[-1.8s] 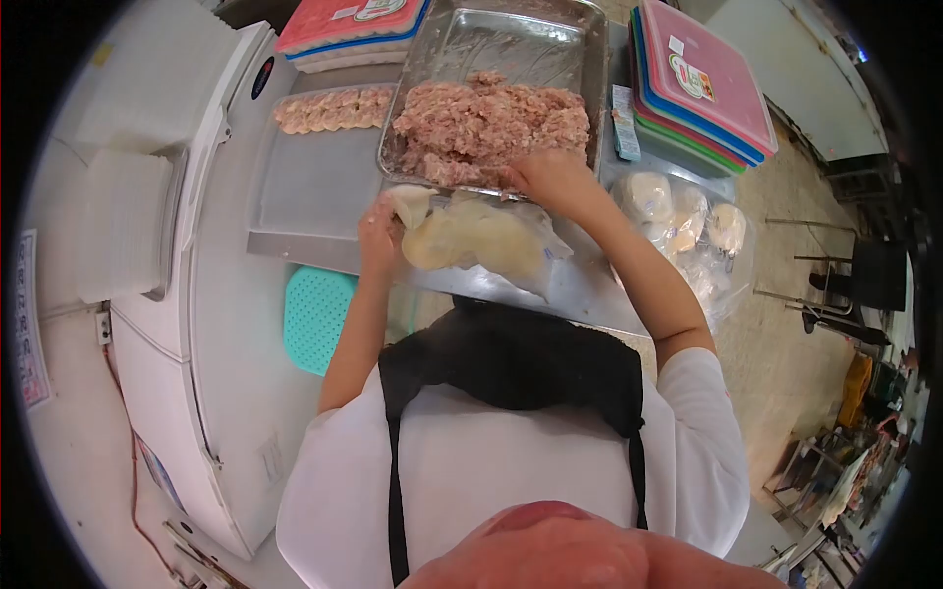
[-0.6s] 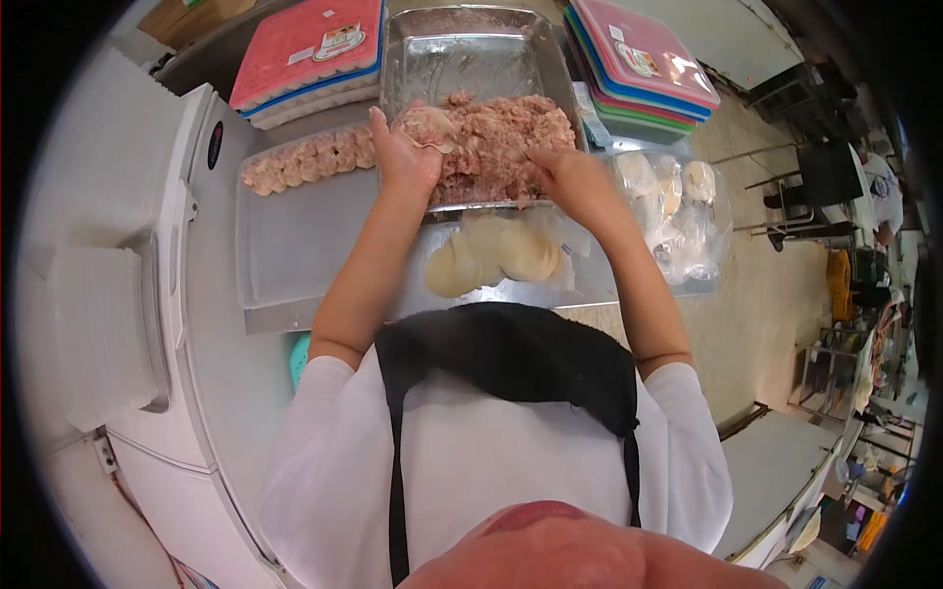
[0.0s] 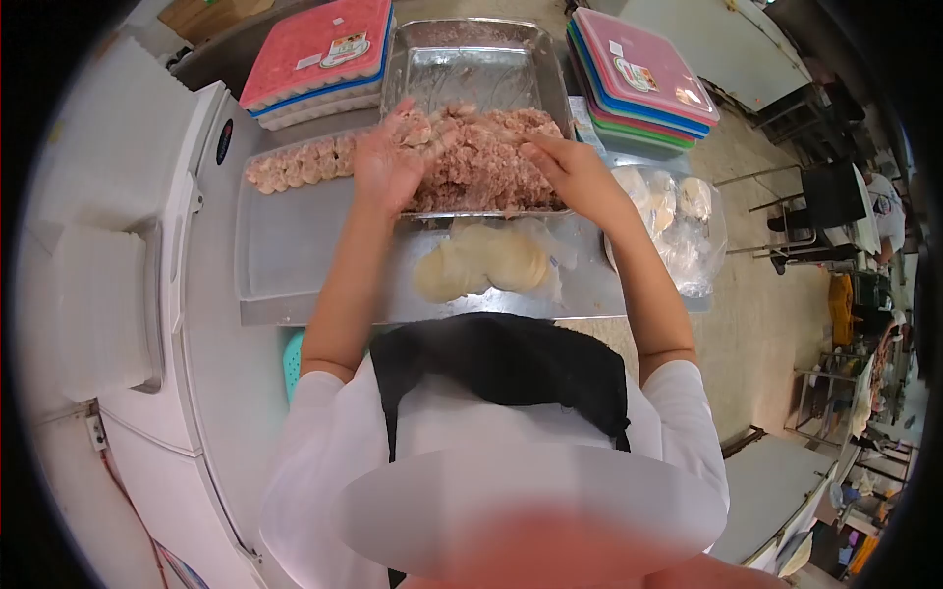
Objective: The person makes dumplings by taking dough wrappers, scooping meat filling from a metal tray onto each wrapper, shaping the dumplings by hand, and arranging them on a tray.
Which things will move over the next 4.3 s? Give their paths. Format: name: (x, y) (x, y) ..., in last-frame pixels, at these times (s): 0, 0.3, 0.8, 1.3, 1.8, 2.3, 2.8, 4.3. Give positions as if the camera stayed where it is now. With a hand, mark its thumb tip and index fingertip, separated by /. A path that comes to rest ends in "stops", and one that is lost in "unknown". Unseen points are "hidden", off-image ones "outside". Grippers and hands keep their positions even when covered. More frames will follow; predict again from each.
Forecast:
flat metal filling spatula: (497, 135) (508, 156) (473, 162) (479, 200) (522, 152) (468, 157) (509, 160) (511, 209)
dumpling wrapper with meat filling: (420, 135) (449, 136) (432, 154) (430, 170) (421, 155) (415, 147) (251, 193) (250, 192)
left hand: (392, 114)/(420, 100) (471, 166)/(474, 121) (457, 166)/(445, 160) (447, 205)/(458, 157) (445, 172)/(432, 153) (438, 160)/(431, 127) (261, 199)/(244, 184) (505, 279)/(512, 262)
right hand: (526, 150)/(522, 140) (541, 167)/(534, 159) (522, 177)/(514, 162) (523, 213)/(515, 200) (559, 187)/(555, 166) (516, 178)/(512, 162) (527, 187)/(523, 182) (543, 214)/(550, 216)

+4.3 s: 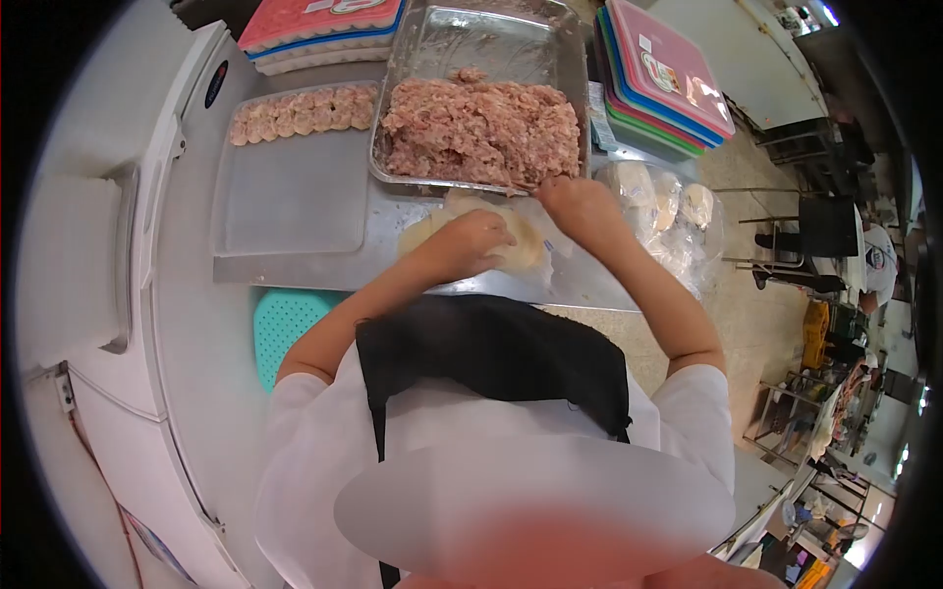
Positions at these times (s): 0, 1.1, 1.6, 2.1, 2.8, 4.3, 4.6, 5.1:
flat metal filling spatula: (516, 187) (515, 158) (498, 126) (478, 133) (495, 160) (501, 156) (552, 133) (472, 154)
dumpling wrapper with meat filling: hidden (475, 202) (455, 98) (443, 111) (449, 145) (451, 135) (449, 134) (432, 134)
left hand: (499, 260)/(509, 242) (464, 181)/(477, 171) (398, 76)/(455, 64) (398, 73)/(448, 72) (459, 185)/(482, 143) (470, 158)/(472, 129) (472, 153)/(463, 113) (443, 162)/(448, 123)
right hand: (548, 198)/(555, 201) (548, 178)/(545, 181) (523, 163)/(521, 148) (532, 172)/(524, 147) (533, 187)/(525, 170) (555, 184)/(555, 163) (594, 174)/(586, 150) (537, 185)/(534, 161)

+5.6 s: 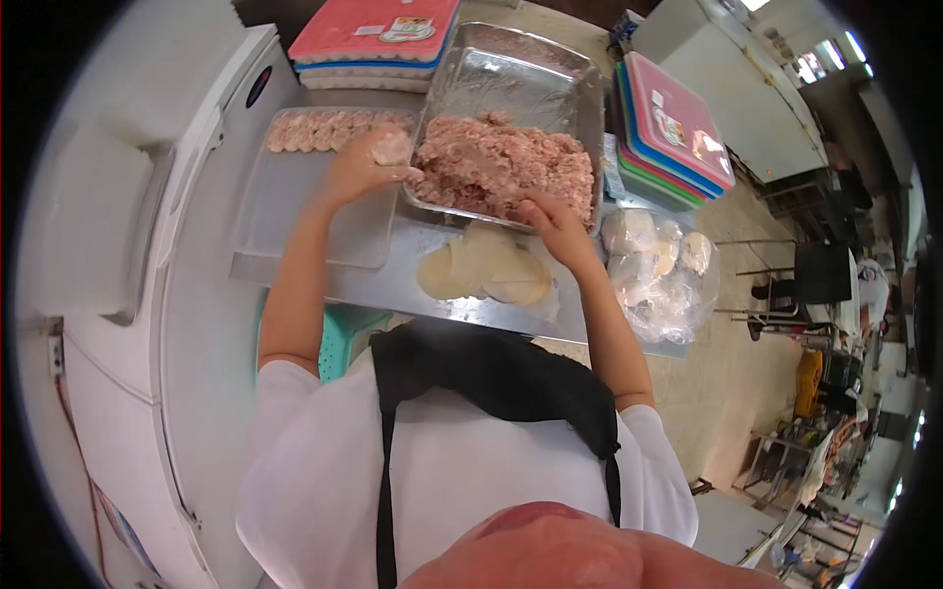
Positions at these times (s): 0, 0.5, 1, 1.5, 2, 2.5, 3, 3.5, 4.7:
flat metal filling spatula: (498, 180) (535, 167) (528, 178) (527, 218) (521, 212) (517, 209) (527, 189) stops
dumpling wrapper with meat filling: (390, 147) (368, 157) (392, 158) stops
dumpling wrapper with meat filling: hidden hidden hidden (490, 245) (466, 240) (403, 187) (432, 176) (452, 159) (470, 159)
left hand: (401, 173)/(395, 130) (371, 172)/(355, 139) (389, 174)/(385, 136) (486, 267)/(495, 253) (452, 221)/(456, 219) (396, 176)/(400, 161) (420, 165)/(428, 153) (409, 126)/(458, 120) (489, 186)/(479, 156)
right hand: (524, 207)/(520, 194) (545, 199)/(533, 194) (540, 200)/(532, 194) (563, 226)/(568, 230) (545, 217)/(556, 219) (540, 219)/(547, 227) (548, 208)/(548, 219) (549, 215)/(552, 204) (562, 221)/(560, 202)

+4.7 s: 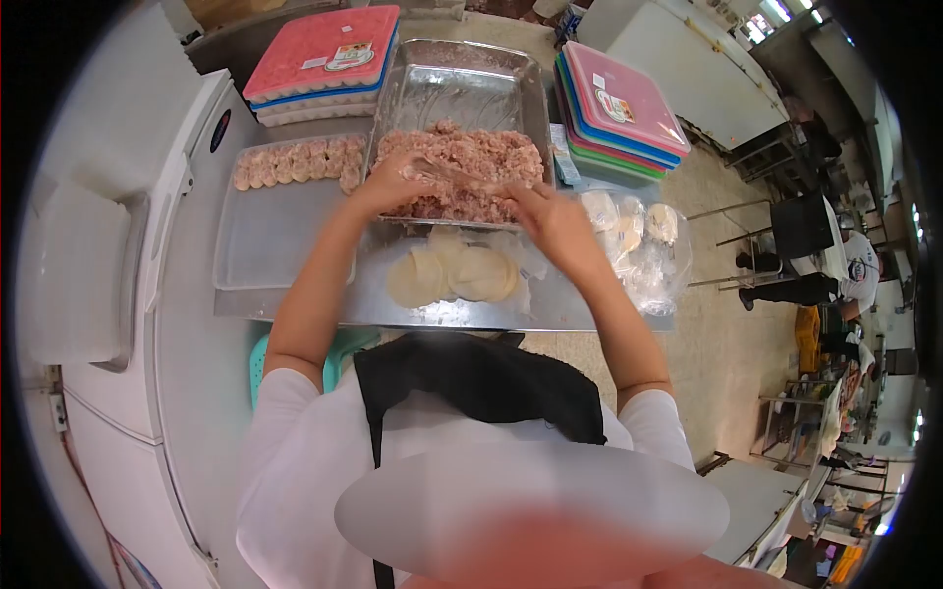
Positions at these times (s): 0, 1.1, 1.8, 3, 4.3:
flat metal filling spatula: (469, 180) (477, 186) (496, 171) (484, 201) (461, 200)
dumpling wrapper with meat filling: (417, 168) (412, 171) (326, 184) stops
left hand: (438, 190)/(426, 164) (435, 191)/(427, 157) (335, 196)/(314, 175) (427, 257)/(423, 238) (397, 229)/(409, 222)
right hand: (508, 208)/(504, 191) (512, 204)/(510, 185) (508, 191)/(498, 193) (508, 200)/(520, 204) (472, 200)/(486, 202)

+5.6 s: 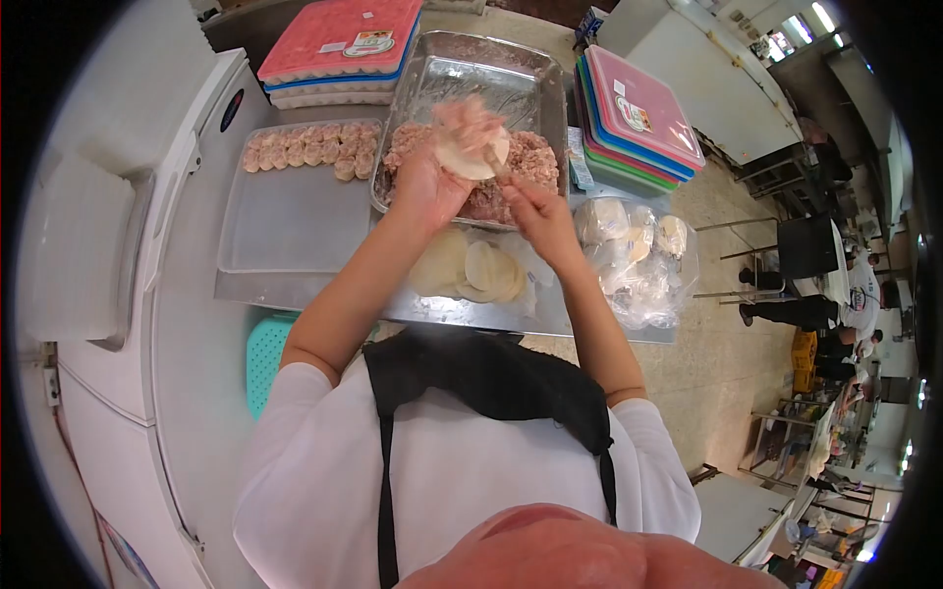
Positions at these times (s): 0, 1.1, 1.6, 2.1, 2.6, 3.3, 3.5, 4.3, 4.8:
flat metal filling spatula: (491, 155) (493, 183) (500, 156) (502, 207) (522, 190) (500, 190) (525, 180) (497, 180) (511, 176)
dumpling wrapper with meat filling: (473, 149) (440, 160) (462, 139) (458, 186) (449, 161) (450, 159) (455, 152) (455, 164) (306, 165)
left hand: (427, 122)/(462, 117) (401, 123)/(441, 128) (475, 160)/(461, 104) (461, 206)/(470, 163) (458, 179)/(452, 142) (463, 180)/(456, 150) (468, 178)/(468, 132) (462, 190)/(453, 147) (316, 185)/(302, 163)
right hand: (507, 192)/(497, 184) (530, 213)/(529, 196) (541, 194)/(533, 197) (528, 217)/(522, 202) (553, 214)/(552, 201) (522, 207)/(519, 192) (553, 210)/(554, 197) (540, 218)/(539, 195) (523, 201)/(518, 197)

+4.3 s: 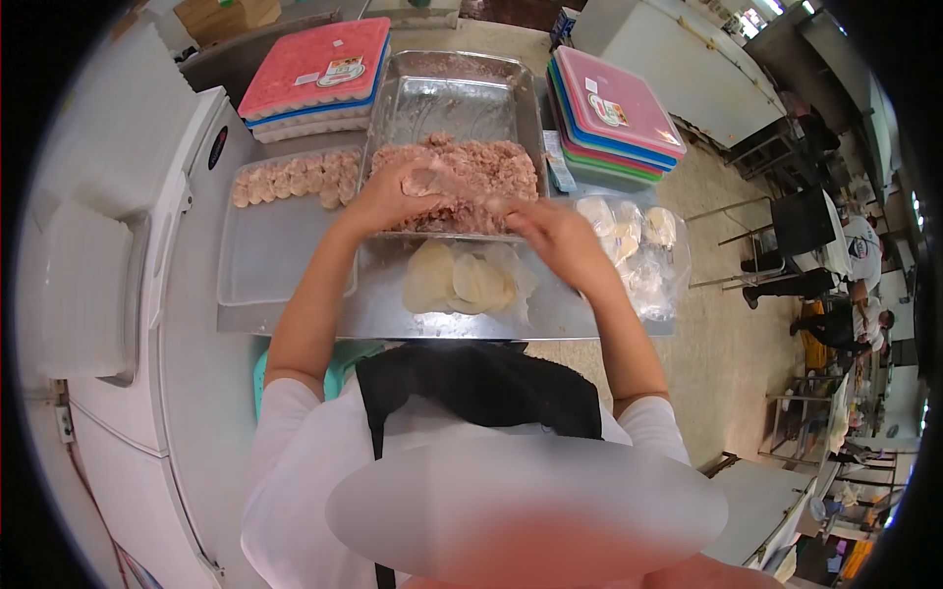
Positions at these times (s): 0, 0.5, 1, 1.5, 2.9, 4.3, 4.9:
flat metal filling spatula: (469, 193) (488, 187) (493, 187) (500, 195) (494, 194) (470, 201) (482, 180)
dumpling wrapper with meat filling: (424, 183) (290, 197) (309, 200) stops
dumpling wrapper with meat filling: hidden hidden hidden hidden (434, 227) (423, 173) (431, 191)
left hand: (438, 207)/(427, 166) (303, 215)/(288, 195) (320, 208)/(299, 186) (318, 207)/(307, 192) (442, 240)/(427, 229) (373, 149)/(412, 137) (402, 166)/(425, 163)
right hand: (514, 225)/(511, 202) (502, 210)/(497, 206) (507, 205)/(498, 207) (529, 210)/(531, 204) (504, 213)/(496, 223) (501, 224)/(500, 214) (504, 209)/(503, 196)

